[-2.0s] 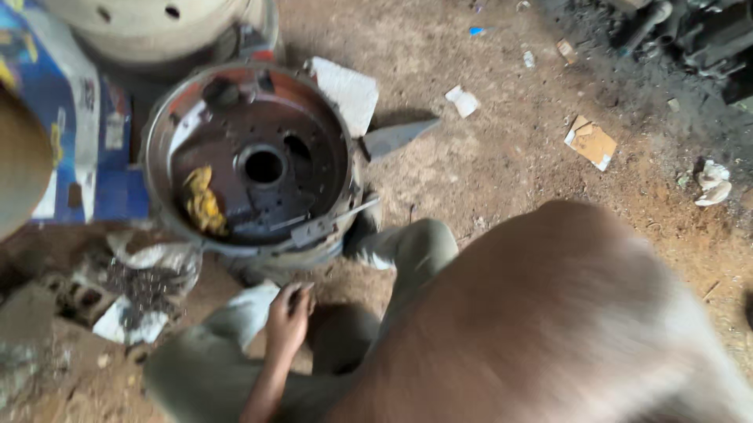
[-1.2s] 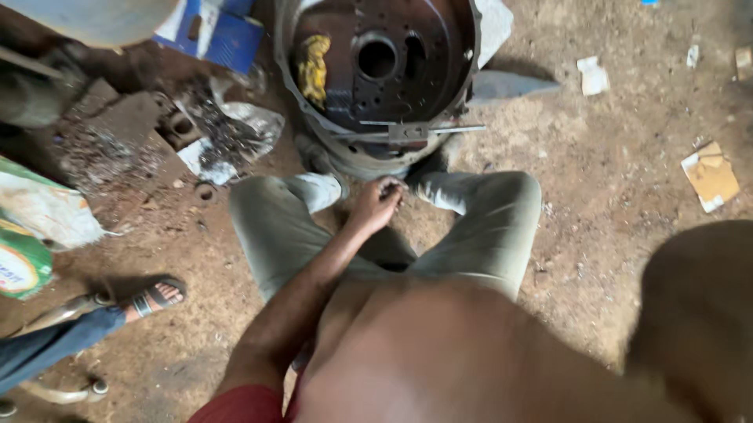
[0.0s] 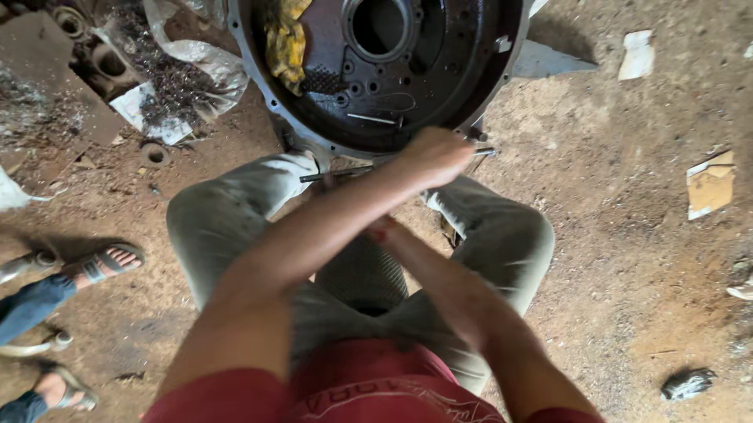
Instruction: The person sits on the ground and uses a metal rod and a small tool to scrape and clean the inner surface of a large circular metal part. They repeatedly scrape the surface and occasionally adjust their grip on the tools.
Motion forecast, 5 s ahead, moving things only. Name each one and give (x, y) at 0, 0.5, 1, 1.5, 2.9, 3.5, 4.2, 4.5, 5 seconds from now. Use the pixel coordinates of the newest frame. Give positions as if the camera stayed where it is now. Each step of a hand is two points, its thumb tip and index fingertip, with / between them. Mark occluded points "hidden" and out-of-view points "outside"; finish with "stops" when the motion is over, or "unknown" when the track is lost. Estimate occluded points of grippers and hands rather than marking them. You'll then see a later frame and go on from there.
metal tap wrench with two rod handles: (398, 166) (398, 154) (404, 155) (410, 155) (405, 160) (402, 177) stops
left hand: (457, 164)/(454, 167) (323, 166)/(337, 178) (476, 120)/(488, 114) (331, 187)/(342, 184) (323, 190)/(334, 198) (327, 217)/(341, 224) (318, 162)/(322, 171) (329, 141)/(317, 146) (449, 96)/(447, 99)
right hand: (343, 228)/(347, 228) (474, 150)/(475, 150) (347, 239)/(348, 243) (481, 158)/(489, 151) (489, 137)/(508, 129) (513, 160)/(513, 159) (500, 212)/(495, 213) (475, 237)/(471, 239) (368, 254)/(379, 263)

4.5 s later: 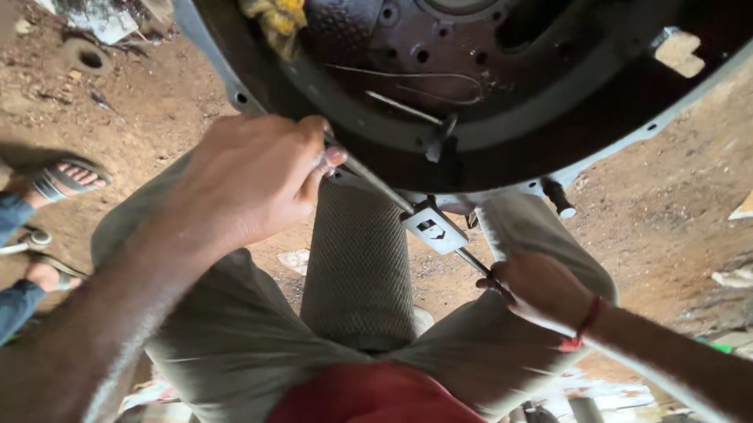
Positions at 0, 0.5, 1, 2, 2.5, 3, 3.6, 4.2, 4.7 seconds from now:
metal tap wrench with two rod handles: (434, 227) (447, 222) (447, 232) (461, 219) (435, 219) (433, 220) (442, 228) (453, 230) (443, 219)
left hand: (330, 162)/(309, 159) (549, 122)/(541, 119) (413, 225)/(405, 223) (401, 238)/(382, 249) (312, 244)/(323, 241) (322, 250)/(345, 256) (329, 251)/(345, 260) (333, 218)/(345, 235) (320, 208)/(334, 226)
right hand: (499, 285)/(493, 282) (362, 279)/(373, 287) (481, 253)/(493, 227) (525, 195)/(509, 184) (549, 183)/(577, 151) (560, 197)/(577, 167) (571, 206)/(578, 197) (574, 234)/(573, 224) (587, 238)/(556, 219)

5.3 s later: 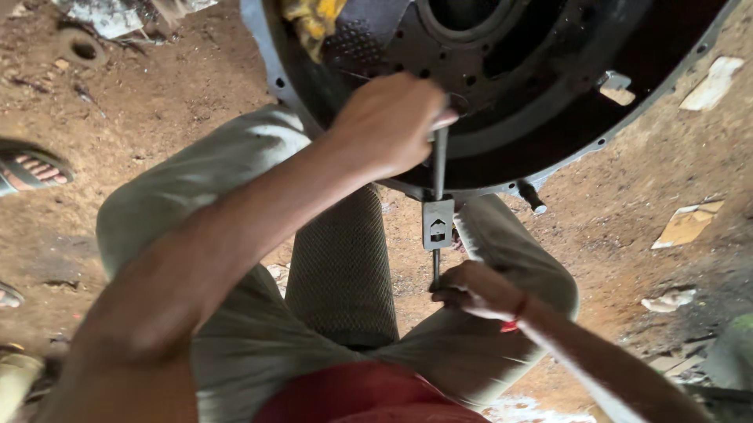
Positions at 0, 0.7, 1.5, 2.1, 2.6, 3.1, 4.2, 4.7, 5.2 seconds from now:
metal tap wrench with two rod handles: (438, 223) (442, 207) (445, 217) (443, 215) (433, 192) (420, 173) (424, 190) (444, 176) (458, 183)
left hand: (432, 131)/(422, 133) (435, 237)/(447, 262) (426, 242)/(426, 278) (415, 244)/(398, 276) (463, 157)/(506, 131) (440, 112)/(443, 97) (380, 152)/(376, 114) (385, 186)/(368, 161) (430, 226)/(420, 239)
right hand: (436, 299)/(429, 294) (492, 133)/(445, 119) (486, 139)/(476, 135) (492, 145)/(491, 141) (422, 230)/(407, 216) (388, 219)/(379, 233) (493, 213)/(477, 216) (623, 165)/(604, 143) outside

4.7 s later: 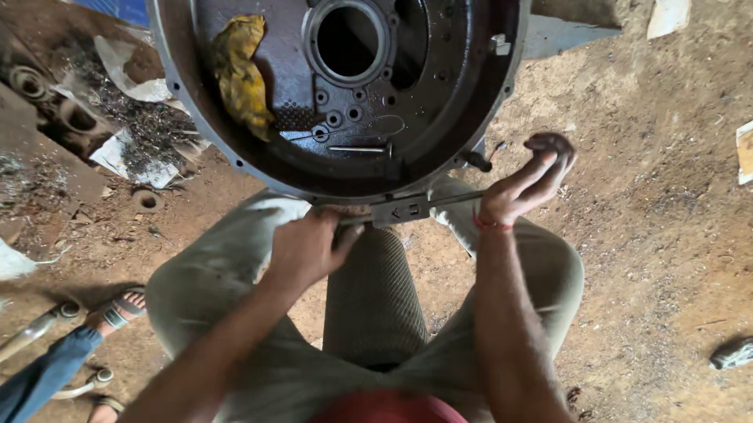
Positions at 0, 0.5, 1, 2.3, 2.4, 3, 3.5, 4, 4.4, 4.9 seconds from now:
metal tap wrench with two rod handles: (400, 210) (413, 213) (407, 217) (413, 236) (412, 232) (405, 218) (410, 238) (403, 224) (398, 221) (410, 234)
left hand: (358, 232)/(341, 217) (426, 255)/(419, 269) (402, 237)/(393, 230) (392, 264)/(380, 275) (411, 268)/(402, 285) (387, 247)/(387, 229) (374, 322)/(394, 312) (477, 259)/(486, 239) (353, 256)/(381, 229) (539, 247)/(557, 227)
right hand: (550, 153)/(532, 139) (401, 52)/(389, 56) (436, 200)/(439, 183) (515, 127)/(503, 117) (448, 91)/(438, 91) (442, 193)/(434, 185) (435, 158)/(445, 137) (311, 222)/(303, 200) (474, 201)/(475, 184) (253, 265)/(232, 262)

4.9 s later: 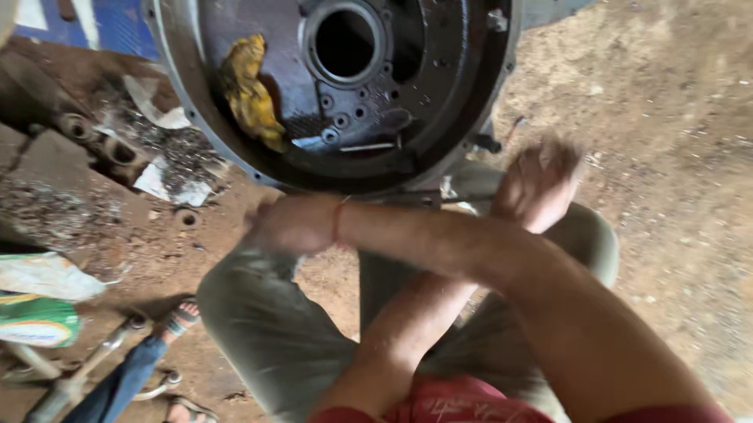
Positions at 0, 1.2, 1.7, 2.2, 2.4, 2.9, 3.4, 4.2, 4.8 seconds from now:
metal tap wrench with two rod handles: (412, 201) hidden (393, 200) (410, 201) (406, 189) (390, 169) (418, 186) (409, 169) (397, 155)
left hand: (545, 201)/(559, 178) (460, 236)/(478, 217) (377, 279)/(394, 258) (499, 190)/(512, 166) (347, 196)/(340, 178) (437, 257)/(437, 251) (466, 225)/(482, 212) (413, 233)/(397, 236) (446, 186)/(467, 164)
right hand: (271, 244)/(252, 244) (357, 168)/(346, 153) (422, 124)/(421, 136) (346, 208)/(328, 187) (467, 190)/(456, 190) (361, 141)/(356, 128) (330, 151)/(340, 116) (404, 138)/(420, 138) (336, 230)/(340, 223)

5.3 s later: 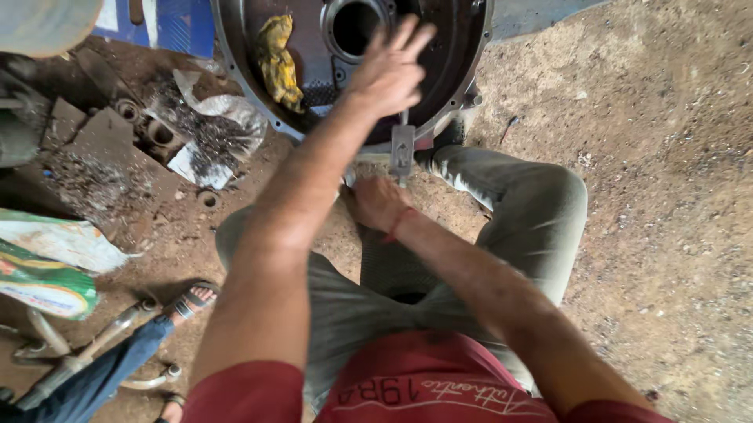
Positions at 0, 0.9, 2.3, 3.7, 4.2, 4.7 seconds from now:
metal tap wrench with two rod handles: (402, 152) (404, 160) (403, 164) (406, 146) (400, 158) (419, 150)
left hand: (408, 101)/(400, 94) (395, 141)/(410, 126) (348, 201)/(359, 194) (283, 154)/(286, 144) (289, 153)/(292, 142) (279, 153)/(279, 144)
right hand: (352, 199)/(366, 207) (401, 188)/(419, 196) (419, 168)/(405, 164) (418, 165)/(419, 183) (373, 154)/(391, 113) (445, 184)/(466, 171)

